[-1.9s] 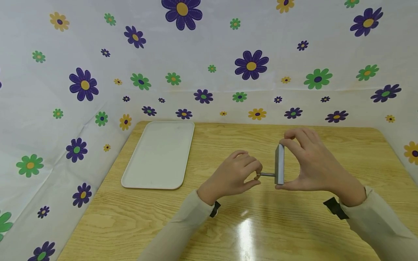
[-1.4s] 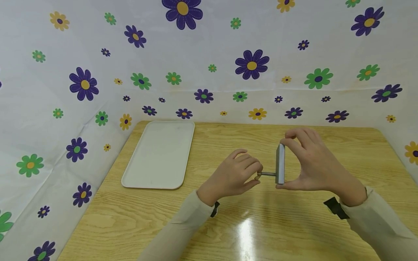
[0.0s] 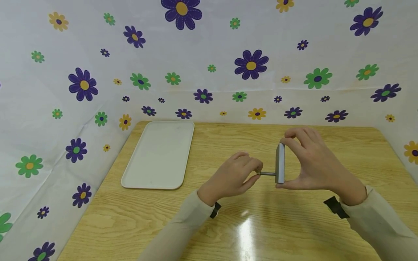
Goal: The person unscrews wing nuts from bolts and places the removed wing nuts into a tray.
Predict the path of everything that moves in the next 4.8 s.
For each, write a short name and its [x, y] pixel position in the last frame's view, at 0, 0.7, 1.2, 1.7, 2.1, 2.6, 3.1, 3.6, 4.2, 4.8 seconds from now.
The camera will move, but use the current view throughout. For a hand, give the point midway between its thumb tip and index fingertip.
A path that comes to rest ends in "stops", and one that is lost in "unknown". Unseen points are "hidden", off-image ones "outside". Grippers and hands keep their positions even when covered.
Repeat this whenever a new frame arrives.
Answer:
left hand: [251, 170] [250, 173] [250, 171] [249, 170] [251, 169] [250, 173] [251, 170] [251, 172] [249, 169] [238, 173]

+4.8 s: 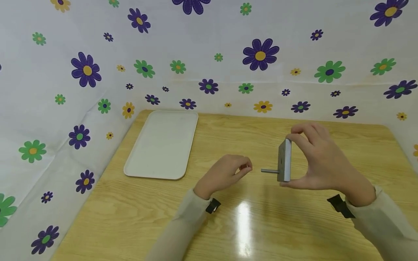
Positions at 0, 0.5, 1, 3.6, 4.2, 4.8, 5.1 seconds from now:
small brass wing nut: hidden hidden hidden hidden [198, 199] [181, 141] [174, 131]
left hand: [242, 167] [240, 164] [246, 165] [177, 259] [194, 196] [178, 142] [171, 134]

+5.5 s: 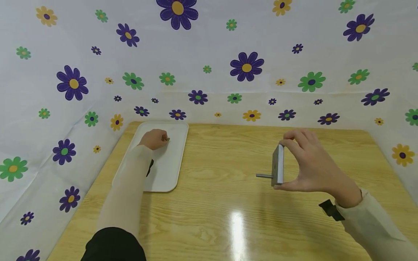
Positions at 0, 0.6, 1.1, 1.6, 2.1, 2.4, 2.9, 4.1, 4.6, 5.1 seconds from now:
gray metal plate with holes and a bolt: [278, 166] [276, 165] [275, 165] [274, 167] [273, 168] [274, 168] [274, 167] [273, 165] [270, 159] [268, 153]
left hand: [163, 141] [167, 141] [178, 130] [243, 169] [262, 181] [264, 180] [261, 179] [257, 171] [255, 166] [252, 159]
right hand: [266, 163] [265, 163] [264, 163] [264, 164] [262, 165] [263, 165] [263, 166] [269, 165] [265, 161] [262, 153]

